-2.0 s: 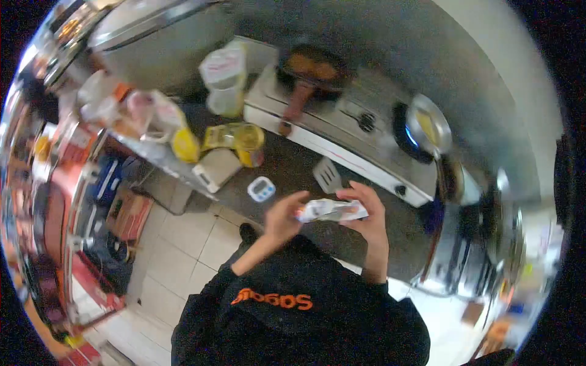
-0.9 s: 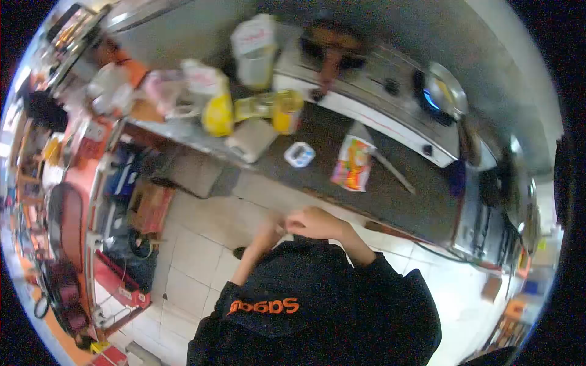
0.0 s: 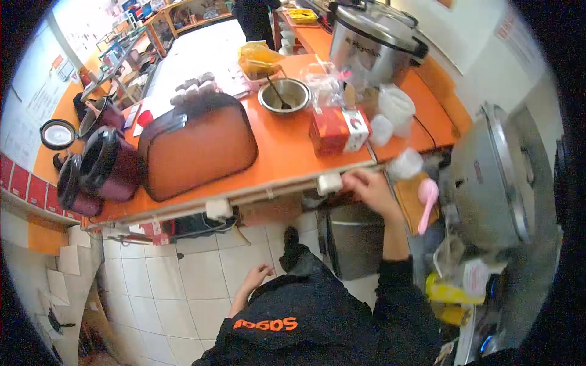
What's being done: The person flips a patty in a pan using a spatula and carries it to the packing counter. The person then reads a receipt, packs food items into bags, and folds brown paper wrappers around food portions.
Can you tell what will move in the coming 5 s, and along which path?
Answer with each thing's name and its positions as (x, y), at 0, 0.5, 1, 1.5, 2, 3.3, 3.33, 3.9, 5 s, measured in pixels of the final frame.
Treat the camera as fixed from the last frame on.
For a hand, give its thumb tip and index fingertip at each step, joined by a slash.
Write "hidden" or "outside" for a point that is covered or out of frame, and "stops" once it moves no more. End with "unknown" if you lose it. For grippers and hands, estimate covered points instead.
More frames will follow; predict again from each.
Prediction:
colorful instant noodle packet: (439, 355) (439, 355) (439, 355) (439, 355) (439, 355) (439, 355) (439, 355) (439, 355) outside
deep steel bowl: (284, 96) (284, 99) (298, 74) (320, 63) (289, 99) (280, 105) (280, 105) (280, 105) hidden
black spoon: (277, 95) (279, 94) (289, 64) (311, 53) (281, 91) hidden hidden hidden hidden
wide steel bowl: hidden hidden (279, 98) (279, 110) (255, 141) (364, 356) (368, 362) outside outside
metal fork: hidden (284, 73) (285, 84) (285, 98) (262, 120) (378, 357) (380, 363) outside outside
left hand: (271, 268)/(272, 269) (273, 156)/(277, 162) (273, 112)/(276, 117) (270, 131)/(271, 131) (236, 175)/(236, 175) (337, 342)/(338, 340) (343, 348)/(344, 346) outside outside
right hand: (348, 180)/(346, 179) (300, 89)/(304, 87) (312, 62)/(313, 61) (338, 57)/(341, 57) (303, 87)/(304, 86) outside/(377, 365) outside outside outside

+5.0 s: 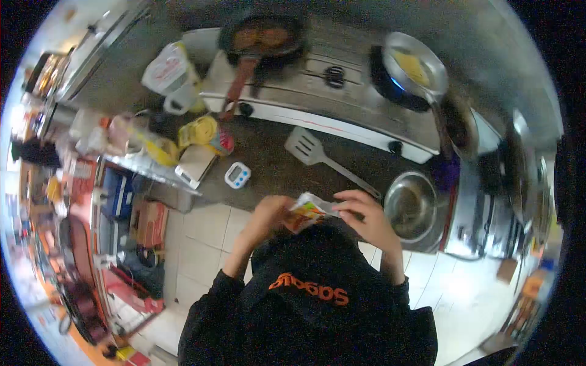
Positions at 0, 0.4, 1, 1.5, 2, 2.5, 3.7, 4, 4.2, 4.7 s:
colorful instant noodle packet: (309, 212) (300, 213) (299, 209) (308, 209) (306, 216) (282, 181) stops
metal fork: (408, 228) (425, 211) stops
silver seasoning sachet: hidden hidden hidden hidden hidden (372, 206) (279, 221) (274, 212) (284, 218) (331, 231)
clear sauce and oil sachet: hidden hidden hidden hidden hidden (352, 201) (316, 202) stops
black-handled scissors: (333, 76) (333, 76) (333, 76) (333, 76) (333, 76) (333, 76) (332, 77) (329, 82) (327, 92) (333, 185)
left hand: (288, 216)/(291, 206) (285, 216)/(286, 209) (285, 203)/(280, 197) (287, 203)/(289, 192) (286, 207)/(281, 207) (267, 181)/(252, 164) (273, 215)/(273, 211) (266, 214)/(268, 209) (277, 208)/(276, 204) (331, 221)/(330, 217)
right hand: (344, 216)/(340, 210) (305, 216)/(301, 203) (303, 213)/(299, 202) (311, 215)/(310, 197) (308, 225)/(303, 211) (366, 207)/(364, 203) (339, 82)/(337, 75) (335, 88)/(338, 79) (333, 104)/(332, 88) (339, 203)/(350, 195)

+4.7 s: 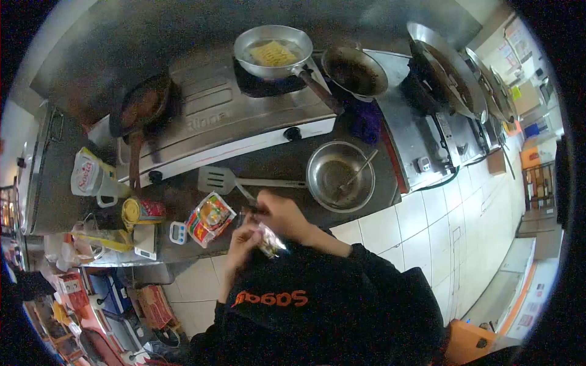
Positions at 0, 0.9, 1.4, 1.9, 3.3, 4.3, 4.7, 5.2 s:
silver seasoning sachet: (269, 241) (284, 214) (271, 203) (265, 206) stops
black-handled scissors: (250, 201) (286, 198) hidden hidden (263, 225) stops
gray slotted spatula: (247, 182) (247, 182) (247, 182) (241, 181) (152, 67) (151, 88) (136, 89) (139, 84)
round brown patty: (149, 100) (149, 100) (149, 100) (149, 100) (149, 100) (121, 114) (102, 132) (102, 132)
left hand: (260, 234)/(259, 231) (276, 212)/(272, 208) (249, 212)/(239, 205) (171, 206)/(171, 205) (135, 197)/(142, 190) (133, 190)/(139, 186) stops
right hand: (256, 216)/(263, 203) (291, 203)/(293, 188) (285, 210)/(285, 199) (277, 183)/(274, 175) (165, 43)/(162, 39) (170, 70)/(172, 64) (149, 65)/(150, 58) (157, 64)/(156, 57)

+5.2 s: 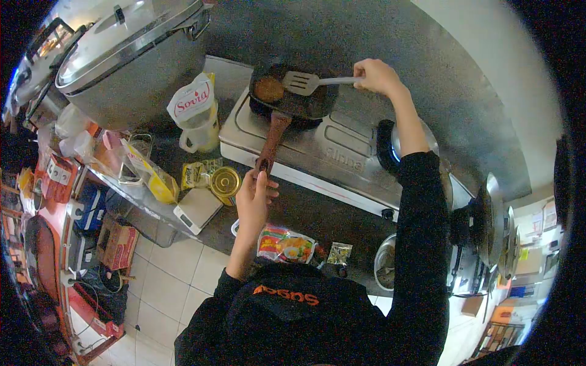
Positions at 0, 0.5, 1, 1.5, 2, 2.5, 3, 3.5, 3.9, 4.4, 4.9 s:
gray slotted spatula: (325, 81) (313, 94) (308, 93) (322, 87) (329, 104) (326, 108) (326, 108) (337, 109) (350, 105) (361, 133) (368, 133)
round brown patty: (268, 89) (269, 88) (266, 85) (288, 72) (296, 86) (298, 84) (300, 84) (311, 84) (320, 83) (340, 128) (348, 129)
left hand: (262, 173)/(266, 172) (263, 173)/(267, 173) (264, 173)/(268, 174) (264, 173)/(268, 174) (265, 173)/(267, 172) (265, 173)/(267, 175) (266, 173)/(269, 174) (267, 176)/(270, 172) (267, 212)/(264, 200) (262, 247)/(254, 235) (261, 246)/(254, 232)
right hand: (360, 87)/(361, 79) (346, 99)/(348, 91) (339, 101)/(341, 92) (355, 103)/(358, 95) (365, 119)/(369, 112) (368, 123)/(360, 121) (353, 114)/(348, 117) (369, 119)/(363, 121) (393, 122)/(388, 122) (404, 147)/(396, 144) (410, 141)/(404, 140)

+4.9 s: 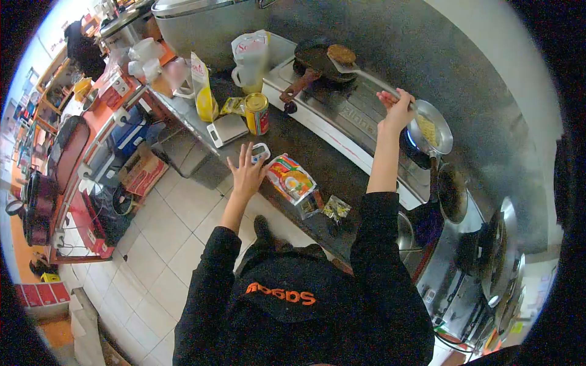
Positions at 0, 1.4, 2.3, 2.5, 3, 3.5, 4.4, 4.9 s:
gray slotted spatula: (369, 78) (84, 289) (43, 297) (39, 290) (29, 260) (23, 225) (29, 153) (42, 116)
round brown patty: (342, 54) (79, 300) (43, 306) (39, 298) (28, 266) (22, 228) (28, 152) (42, 112)
left hand: (267, 168)/(265, 153) (156, 335)/(159, 333) (127, 342)/(130, 341) (110, 341)/(113, 341) (78, 304)/(81, 305) (60, 278)/(63, 280) (45, 201)/(46, 203) (49, 156)/(50, 158)
right hand: (404, 89)/(401, 91) (75, 271)/(78, 273) (37, 284)/(38, 286) (34, 279)/(35, 280) (26, 250)/(27, 251) (21, 218)/(22, 219) (29, 151)/(30, 152) (40, 118)/(41, 118)

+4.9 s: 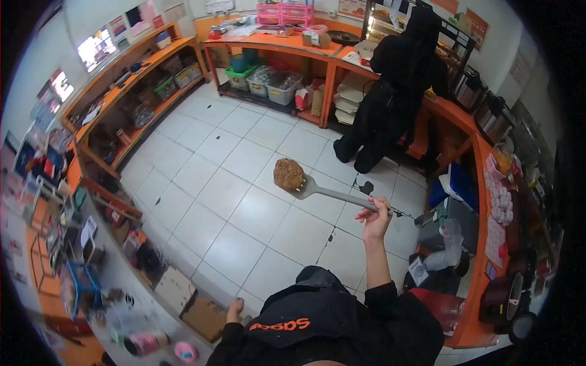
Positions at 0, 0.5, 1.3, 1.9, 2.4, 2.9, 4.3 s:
gray slotted spatula: (332, 194) (316, 87) (334, 49) (345, 51) (345, 51) (351, 44) (344, 57)
round brown patty: (289, 174) (299, 91) (341, 54) (352, 56) (354, 56) (359, 51) (357, 52)
left hand: (243, 298)/(243, 300) (235, 211)/(234, 214) (232, 105)/(231, 108) (271, 84)/(270, 86) unknown
right hand: (379, 201)/(371, 202) (342, 91)/(338, 93) (339, 53)/(340, 54) (346, 51)/(347, 53) (342, 49)/(343, 52) (352, 42)/(352, 45) (335, 57)/(338, 60)

